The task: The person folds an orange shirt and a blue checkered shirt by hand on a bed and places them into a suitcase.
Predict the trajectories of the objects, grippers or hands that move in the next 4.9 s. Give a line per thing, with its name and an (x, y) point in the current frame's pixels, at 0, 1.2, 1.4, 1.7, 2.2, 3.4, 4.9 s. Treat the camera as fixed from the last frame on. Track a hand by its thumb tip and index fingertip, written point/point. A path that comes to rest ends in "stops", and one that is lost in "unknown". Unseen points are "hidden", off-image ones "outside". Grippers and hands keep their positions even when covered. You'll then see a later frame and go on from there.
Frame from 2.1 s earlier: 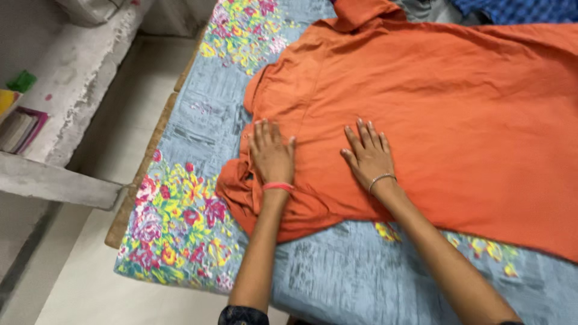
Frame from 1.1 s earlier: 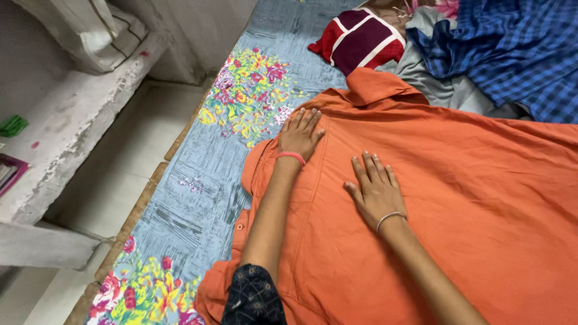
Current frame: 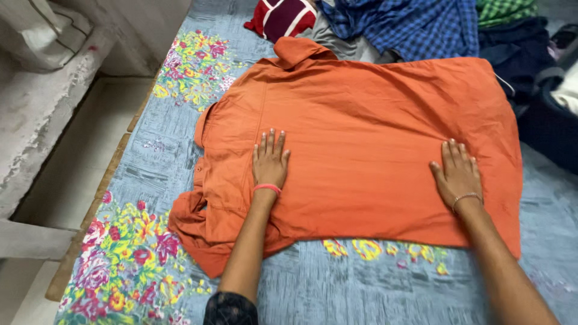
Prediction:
orange shirt: (357, 152) (350, 146) (352, 140) (343, 130) (337, 122) (338, 125) (344, 125)
left hand: (288, 151)/(281, 132) (350, 232)/(349, 220) (314, 215)/(315, 208) (313, 169)/(311, 168) (312, 156)/(306, 153) (317, 149)/(316, 144) (394, 194)/(393, 166)
right hand: (426, 163)/(443, 140) (410, 234)/(412, 222) (444, 224)/(438, 215) (463, 179)/(466, 171) (455, 169)/(461, 165) (480, 162)/(487, 160) (505, 190)/(512, 188)

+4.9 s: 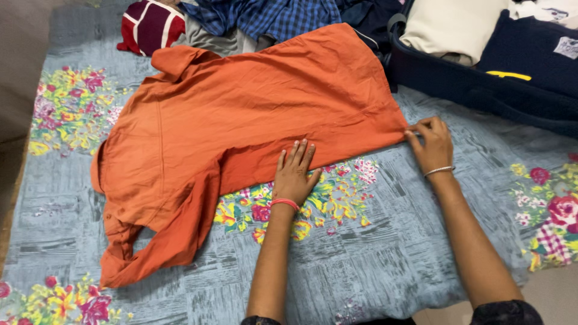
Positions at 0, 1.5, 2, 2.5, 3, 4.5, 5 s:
orange shirt: (257, 119) (256, 117) (258, 115) (242, 125) (242, 122) (251, 114) (252, 113)
left hand: (320, 170)/(311, 144) (301, 160)/(290, 138) (292, 170)/(285, 148) (124, 236)/(111, 237) (114, 187)/(103, 163) (192, 182)/(189, 166) (183, 182)/(165, 163)
right hand: (406, 135)/(410, 131) (332, 159)/(331, 127) (351, 135)/(357, 112) (143, 271)/(126, 224) (170, 125)/(150, 114) (201, 186)/(197, 154) (201, 184)/(196, 155)

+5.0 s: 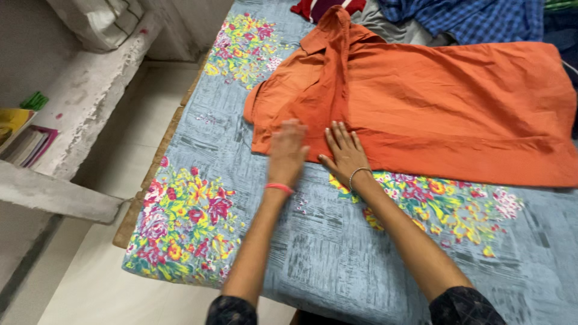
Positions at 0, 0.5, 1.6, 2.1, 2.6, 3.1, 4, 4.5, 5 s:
orange shirt: (402, 110) (394, 113) (393, 111) (397, 110) (393, 118) (399, 111) (400, 111) (399, 110) (398, 105)
left hand: (309, 147)/(303, 125) (340, 151)/(337, 129) (339, 138)/(333, 113) (335, 147)/(326, 121) (335, 154)/(326, 128) (333, 148)/(322, 130) (306, 140)/(316, 121) (307, 155)/(315, 135) (315, 156)/(321, 137)
right hand: (322, 156)/(329, 128) (405, 172)/(412, 146) (485, 163)/(495, 150) (337, 40)/(348, 19) (404, 30)/(399, 16) (492, 139)/(479, 130) (535, 140)/(528, 137) (445, 130)/(448, 120) (370, 99)/(373, 99)

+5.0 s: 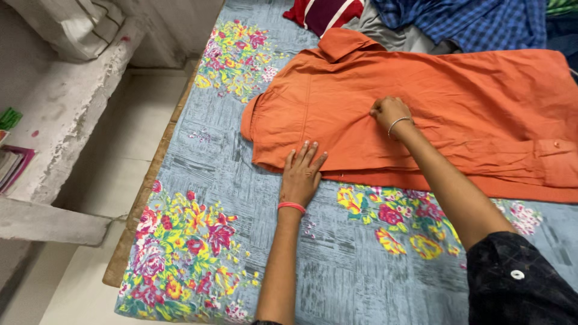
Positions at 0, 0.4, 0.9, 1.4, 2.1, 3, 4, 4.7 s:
orange shirt: (402, 119) (408, 124) (405, 132) (403, 132) (401, 132) (401, 130) (400, 144) (381, 150)
left hand: (319, 172)/(325, 152) (327, 170)/(318, 149) (351, 153)/(346, 130) (376, 127)/(378, 118) (385, 141)/(384, 133) (376, 80)/(383, 65) (356, 142)/(375, 132) (393, 98)/(390, 96)
right hand: (372, 111)/(374, 111) (367, 113)/(372, 106) (373, 170)/(385, 142) (395, 165)/(404, 140) (386, 169)/(396, 142) (514, 76)/(512, 65) (547, 135)/(547, 133) (529, 101)/(553, 101)

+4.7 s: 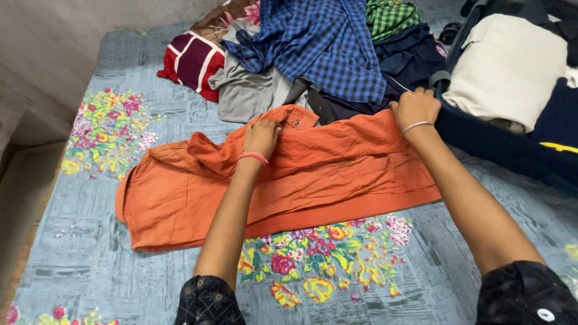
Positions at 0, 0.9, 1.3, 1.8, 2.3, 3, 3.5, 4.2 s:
orange shirt: (284, 179) (288, 177) (285, 177) (300, 171) (291, 183) (301, 172) (294, 178) (287, 174)
left hand: (279, 128)/(278, 126) (309, 157)/(307, 129) (308, 158)/(306, 129) (242, 175)/(246, 166) (174, 180)/(197, 173) (182, 149)/(181, 152) (175, 176)/(173, 174) (165, 147)/(162, 149)
right hand: (392, 105)/(409, 101) (350, 147)/(353, 115) (372, 143)/(377, 111) (296, 122)/(293, 93) (276, 200)/(253, 195) (217, 208)/(200, 193) (220, 189)/(212, 168) (220, 188)/(210, 169)

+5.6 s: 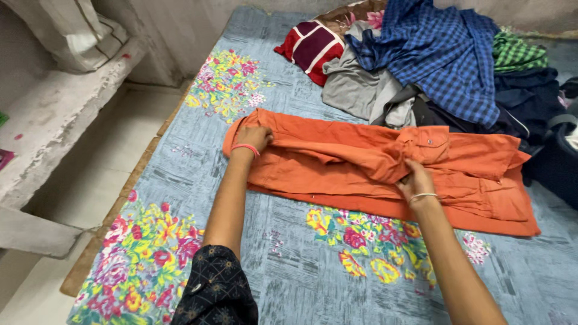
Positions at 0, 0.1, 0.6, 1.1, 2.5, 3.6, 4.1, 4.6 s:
orange shirt: (375, 170) (372, 171) (372, 163) (371, 164) (372, 168) (362, 166) (363, 167) (375, 169)
left hand: (271, 137)/(269, 137) (270, 134)/(266, 138) (280, 131)/(274, 130) (333, 160)/(327, 147) (265, 124)/(253, 117) (335, 154)/(330, 134) (335, 154)/(330, 134) (331, 147)/(324, 130)
right hand: (409, 161)/(403, 156) (410, 161)/(407, 156) (470, 137)/(475, 140) (471, 152)/(467, 148) (312, 183)/(306, 172) (489, 154)/(496, 153) (492, 153)/(508, 150) (390, 161)/(406, 147)

